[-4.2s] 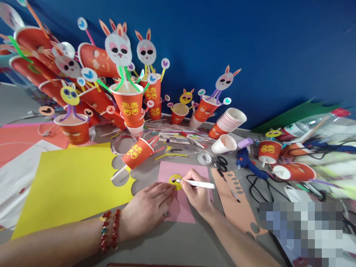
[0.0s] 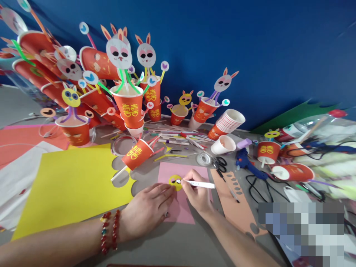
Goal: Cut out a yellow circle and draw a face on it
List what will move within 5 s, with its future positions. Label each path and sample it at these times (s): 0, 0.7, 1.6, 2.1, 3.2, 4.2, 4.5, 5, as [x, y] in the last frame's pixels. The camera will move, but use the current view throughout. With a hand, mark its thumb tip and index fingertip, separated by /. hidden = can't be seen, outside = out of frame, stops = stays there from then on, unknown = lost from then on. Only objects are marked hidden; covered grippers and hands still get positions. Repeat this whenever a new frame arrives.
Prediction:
white marker with black tip: [196, 183] [203, 179] [236, 233] [239, 220] [202, 190] stops
left hand: [169, 211]/[176, 195] [167, 208]/[175, 199] [187, 215]/[181, 219] [184, 212]/[181, 214] [175, 206]/[179, 196] stops
right hand: [183, 179]/[187, 186] [190, 175]/[192, 180] [218, 224]/[212, 229] [223, 207]/[217, 216] [190, 183]/[191, 190] stops

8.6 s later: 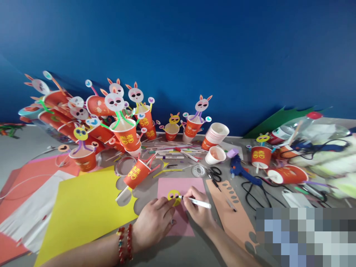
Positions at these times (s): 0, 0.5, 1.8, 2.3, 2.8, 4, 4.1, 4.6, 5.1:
white marker with black tip: [194, 201] [201, 202] [202, 226] [213, 229] [217, 198] hidden hidden hidden hidden
left hand: [174, 220]/[176, 209] [173, 219]/[176, 209] [181, 224]/[174, 227] [198, 227]/[183, 226] [209, 185]/[195, 188] [170, 200]/[174, 199] [169, 198]/[174, 197] [171, 194]/[173, 197] [171, 196]/[172, 198]
right hand: [186, 195]/[188, 203] [191, 196]/[194, 204] [186, 226]/[185, 226] unknown

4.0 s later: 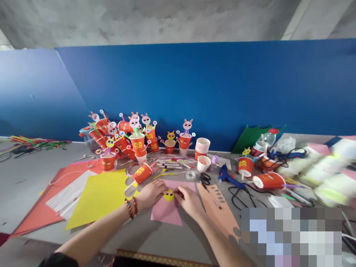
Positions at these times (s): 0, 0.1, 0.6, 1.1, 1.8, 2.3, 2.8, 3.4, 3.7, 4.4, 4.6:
left hand: [165, 192]/[168, 193] [164, 191]/[168, 192] [166, 189]/[168, 192] [166, 190]/[167, 192] [166, 189]/[167, 190] [164, 193]/[168, 190] [162, 198]/[169, 191] [163, 199]/[167, 193] [164, 201]/[167, 197] stops

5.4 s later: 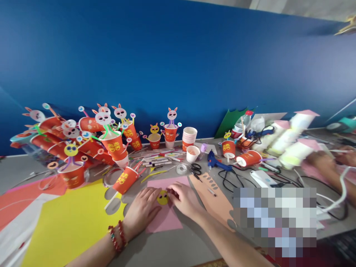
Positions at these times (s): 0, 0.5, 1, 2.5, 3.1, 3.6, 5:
thin pen with black grip: [207, 186] [207, 186] [207, 186] [207, 186] [204, 194] [173, 179] [173, 183]
left hand: [160, 203]/[163, 190] [160, 203]/[164, 190] [159, 202]/[164, 190] [157, 206]/[164, 191] [155, 206]/[160, 205] [163, 220]/[165, 206] [165, 229]/[169, 209]
right hand: [171, 193]/[167, 191] [171, 194]/[167, 192] [171, 194]/[167, 193] [200, 162]/[197, 161] [197, 181]/[191, 178] [167, 183]/[167, 185] [166, 186]/[167, 191]

